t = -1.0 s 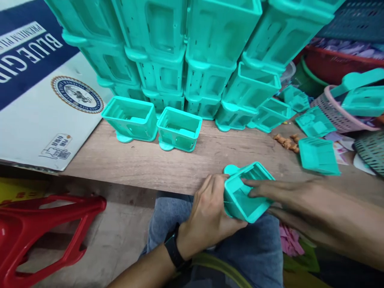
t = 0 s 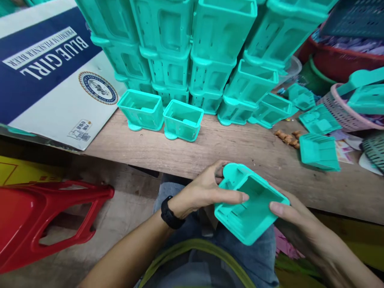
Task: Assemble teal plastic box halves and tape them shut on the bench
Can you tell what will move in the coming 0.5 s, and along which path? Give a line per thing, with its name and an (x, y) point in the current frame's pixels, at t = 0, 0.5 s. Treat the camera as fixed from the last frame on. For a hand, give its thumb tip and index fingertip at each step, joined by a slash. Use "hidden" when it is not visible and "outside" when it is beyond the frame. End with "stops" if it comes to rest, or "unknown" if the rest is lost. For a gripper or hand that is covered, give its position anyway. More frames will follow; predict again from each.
teal plastic box with joined halves: (249, 204) (245, 257)
left hand: (256, 205)/(244, 173) (250, 272)/(232, 214)
right hand: (265, 198)/(240, 175) (260, 257)/(238, 218)

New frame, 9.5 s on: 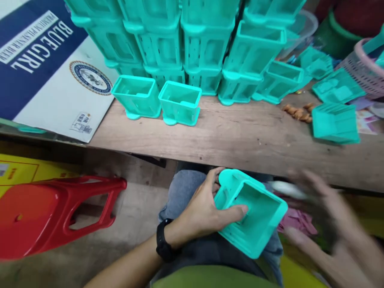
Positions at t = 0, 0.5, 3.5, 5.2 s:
teal plastic box with joined halves: (250, 211) (233, 229) (247, 145) (243, 143)
left hand: (247, 212)/(228, 173) (240, 227)/(222, 205) (241, 163)/(234, 130) (240, 157)/(234, 132)

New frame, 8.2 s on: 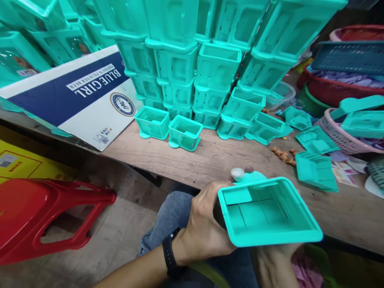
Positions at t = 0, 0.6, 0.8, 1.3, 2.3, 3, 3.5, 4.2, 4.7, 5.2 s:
teal plastic box with joined halves: (265, 210) (246, 185) (233, 179) (235, 180) (244, 182) (246, 181) (235, 161) (214, 139) (209, 137) (209, 137)
teal box half with round tab: (287, 130) (287, 130) (287, 130) (287, 130) (287, 130) (287, 130) (287, 130) (287, 130) (303, 114) (260, 194)
left hand: (247, 227)/(238, 192) (234, 201)/(237, 159) (241, 197)/(235, 161) (242, 195)/(237, 164) (242, 203)/(245, 159) (241, 207)/(233, 159) (242, 178)/(226, 149) (212, 144)/(214, 142) (216, 149)/(229, 143) (271, 209)/(251, 157)
right hand: (296, 189)/(260, 177) (284, 178)/(260, 160) (247, 168)/(234, 162) (250, 166)/(235, 169) (298, 175)/(268, 159) (283, 166)/(250, 164) (261, 180)/(257, 170) (304, 149)/(295, 145) (298, 121)/(299, 122) (272, 201)/(263, 195)

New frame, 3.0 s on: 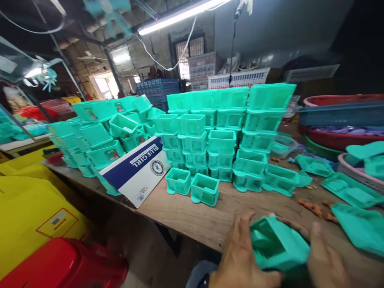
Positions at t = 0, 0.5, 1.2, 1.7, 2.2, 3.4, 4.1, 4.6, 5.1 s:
teal plastic box with joined halves: (278, 243) (257, 217) (232, 193) (227, 190) stops
teal box half with round tab: (302, 179) (302, 179) (302, 179) (312, 163) (296, 260) (277, 239) (275, 239) (276, 238) (272, 250)
ribbed teal box half: (362, 228) (362, 228) (362, 228) (362, 228) (362, 228) (369, 266) (308, 248) (305, 245) (300, 259)
left hand: (284, 285)/(255, 215) (270, 238)/(245, 203) (231, 198)/(232, 195) (235, 203)/(245, 197) (308, 281)/(273, 212) (288, 274)/(264, 211) (286, 273)/(261, 211) (283, 272)/(269, 212) outside/(277, 223)
right hand: (309, 223)/(277, 220) (293, 241)/(286, 229) (334, 201)/(322, 195) (312, 170)/(314, 171) (320, 276)/(305, 265) (341, 269)/(325, 253) outside/(340, 260) outside/(285, 213) outside/(297, 228)

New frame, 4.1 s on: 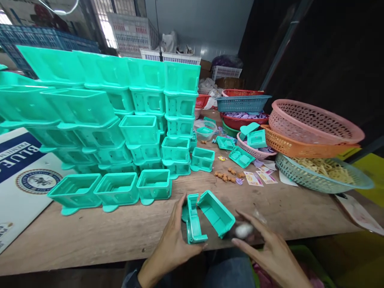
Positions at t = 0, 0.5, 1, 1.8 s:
teal box half with round tab: (193, 218) (193, 217) (187, 232) (187, 231)
ribbed teal box half: (216, 213) (214, 212) (209, 227) (206, 232)
left hand: (201, 243)/(185, 196) (199, 244)/(191, 194) (205, 267)/(194, 204) (202, 271)/(187, 204)
right hand: (232, 238)/(232, 212) (214, 248)/(204, 189) (211, 252)/(209, 201) (209, 261)/(203, 204)

